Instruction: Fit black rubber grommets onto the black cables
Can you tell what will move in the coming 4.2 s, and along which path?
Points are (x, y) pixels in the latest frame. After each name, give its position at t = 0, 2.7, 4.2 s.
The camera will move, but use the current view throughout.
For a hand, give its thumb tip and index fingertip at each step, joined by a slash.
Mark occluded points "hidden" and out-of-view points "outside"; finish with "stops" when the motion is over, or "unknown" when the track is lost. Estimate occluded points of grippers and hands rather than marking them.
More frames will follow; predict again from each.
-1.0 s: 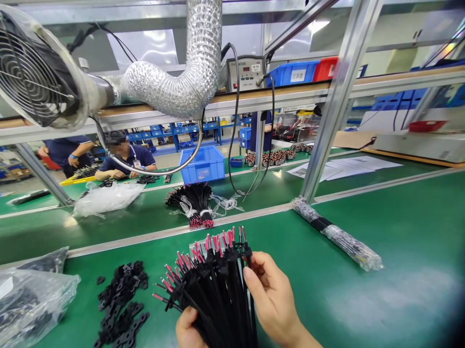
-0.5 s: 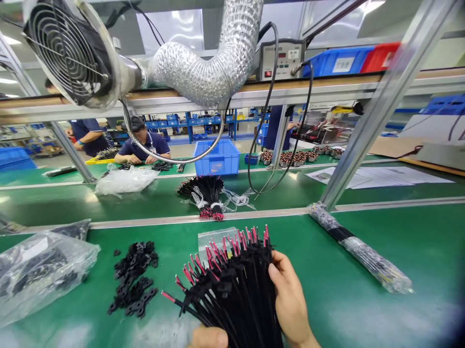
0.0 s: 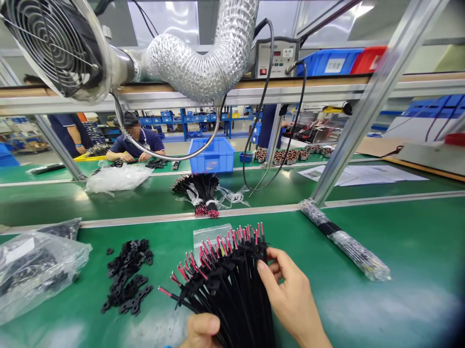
bundle of black cables with red tips: (229, 293) (248, 263) (200, 183)
bundle of black cables with yellow and blue tips: (341, 239) (341, 239) (326, 258)
clear plastic wrap: (312, 212) (312, 212) (304, 219)
left hand: (219, 324)/(250, 307) (183, 260)/(181, 273) unknown
right hand: (261, 263)/(261, 255) (285, 337)/(247, 318) (316, 247)/(318, 251)

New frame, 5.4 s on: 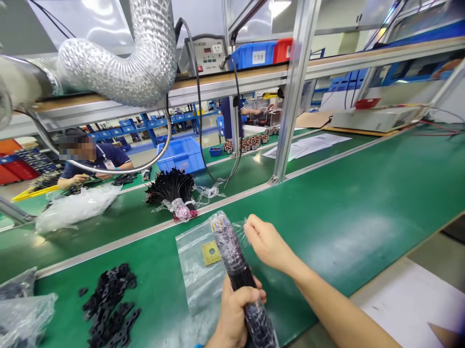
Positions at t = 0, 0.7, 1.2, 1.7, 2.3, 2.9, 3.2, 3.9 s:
bundle of black cables with yellow and blue tips: (243, 285) (225, 284) (222, 280) (254, 285) (226, 271) (202, 268) (198, 255) (180, 276)
clear plastic wrap: (227, 237) (239, 240) (265, 243) (252, 213) (258, 216) (263, 218) (246, 267) (235, 281)
left hand: (257, 292)/(252, 277) (225, 292)/(247, 295) (221, 272)/(238, 269) (242, 304)/(265, 303) (229, 285)/(244, 274) (193, 261)/(206, 243) (187, 256)/(195, 240) (169, 268)/(163, 255)
right hand: (243, 227)/(250, 237) (284, 226)/(292, 236) (322, 218)/(301, 206) (252, 178)/(252, 188) unknown

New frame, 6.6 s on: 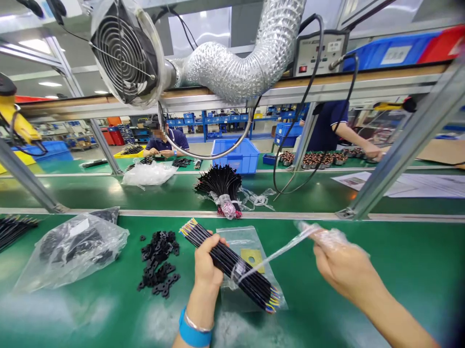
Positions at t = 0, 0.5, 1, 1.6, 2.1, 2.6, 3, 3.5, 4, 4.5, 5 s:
bundle of black cables with yellow and blue tips: (230, 265) (235, 277) (197, 251) (205, 254) (207, 255) (208, 255) (210, 256) (215, 257) (220, 261) (245, 280) (308, 248)
clear plastic wrap: (323, 237) (302, 247) (346, 255) (323, 257) (325, 281) (295, 257) (280, 230) (262, 198) (264, 202) stops
left hand: (216, 237)/(210, 235) (221, 240)/(217, 235) (177, 236)/(178, 236) (187, 235)/(188, 235) (188, 235)/(190, 235) (191, 235)/(193, 234) (191, 235)/(193, 235) (199, 236)/(198, 234) (220, 249)/(210, 239) (247, 261)/(234, 244) (241, 273)/(237, 246)
right hand: (312, 248)/(300, 243) (303, 270)/(275, 261) (344, 237)/(331, 241) (323, 263)/(330, 277) (343, 302)/(333, 304) (288, 238)/(301, 252) (285, 267)/(276, 254) (262, 198)/(263, 201) unknown

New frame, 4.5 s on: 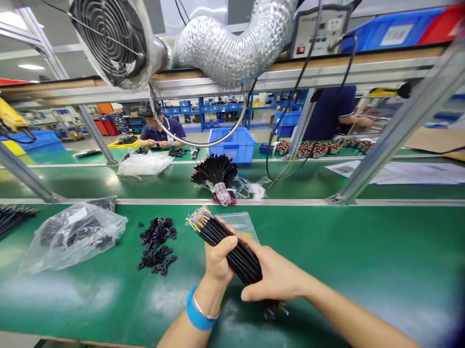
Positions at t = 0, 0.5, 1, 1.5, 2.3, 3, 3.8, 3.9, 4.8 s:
bundle of black cables with yellow and blue tips: (236, 256) (295, 230) (283, 242) (284, 239) (286, 243) stops
clear zip bag with yellow square pad: (240, 232) (243, 246) (216, 248) stops
black rubber grommet: hidden hidden hidden hidden hidden (179, 232) (229, 243) (229, 242) (237, 256)
left hand: (238, 239)/(227, 225) (233, 252)/(231, 229) (197, 251)/(204, 232) (205, 250)/(212, 230) (169, 243)/(170, 245) (182, 230)/(182, 227) (230, 242)/(230, 242) (229, 244)/(229, 245) (239, 252)/(234, 256)
right hand: (244, 298)/(231, 239) (298, 240)/(286, 224) (280, 247)/(271, 226) (258, 259)/(258, 221) (268, 259)/(259, 256) (265, 266)/(263, 268) (261, 269)/(261, 270) (262, 270)/(262, 270) (263, 264)/(255, 262)

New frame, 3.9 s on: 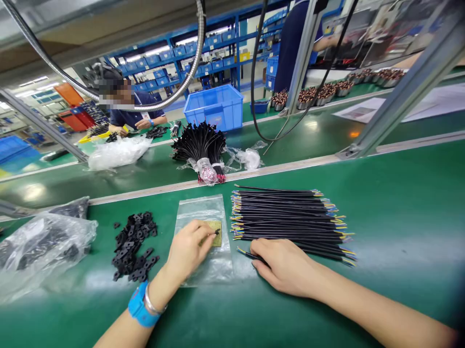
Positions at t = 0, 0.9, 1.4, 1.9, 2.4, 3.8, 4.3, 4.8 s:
black cable with colored wire ends: (294, 268) (290, 271) (293, 273) (288, 276) (278, 292) (283, 267) stops
black cable with colored wire ends: hidden hidden hidden hidden hidden hidden (284, 246) (279, 254)
black rubber grommet: (217, 232) (224, 252) (228, 261) (236, 270) (245, 286) (236, 275) stops
black rubber grommet: hidden hidden hidden hidden hidden (206, 233) (218, 244) (223, 252)
left hand: (213, 237)/(215, 237) (223, 252)/(217, 256) (234, 275)/(228, 258) (244, 284)/(237, 268) (251, 298)/(249, 282) (196, 233)/(199, 232) (216, 244)/(216, 249) (222, 250)/(215, 255)
right hand: (259, 261)/(258, 261) (256, 262)/(246, 260) (260, 266)/(250, 265) (261, 278)/(253, 281) (253, 283)/(257, 298) (258, 240)/(261, 245) (263, 244)/(257, 245) (256, 253)/(251, 255)

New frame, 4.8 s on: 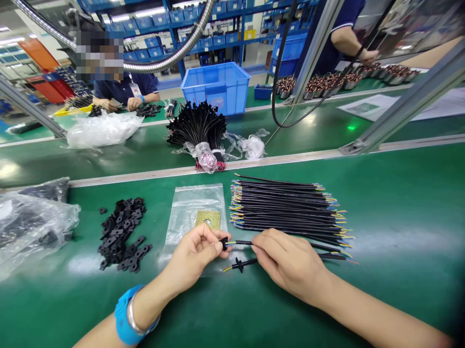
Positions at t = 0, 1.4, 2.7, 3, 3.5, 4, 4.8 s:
black cable with colored wire ends: (283, 247) (285, 266) (289, 251) (286, 255) (284, 276) stops
black cable with colored wire ends: hidden hidden hidden hidden hidden (295, 235) (294, 248)
black rubber grommet: (224, 244) (237, 261) (245, 248) (238, 255) (239, 276) stops
black rubber grommet: hidden hidden hidden hidden hidden (137, 209) (214, 229)
left hand: (224, 242)/(216, 247) (242, 271)/(238, 255) (220, 253)/(222, 232) (203, 237)/(207, 227) (166, 219)/(168, 211) (146, 212)/(149, 209) (214, 233)/(216, 234)
right hand: (260, 246)/(254, 248) (262, 267)/(256, 271) (260, 252)/(252, 254) (252, 258)/(245, 258) (255, 259)/(251, 260) (270, 227)/(267, 226) (265, 246)/(256, 246)

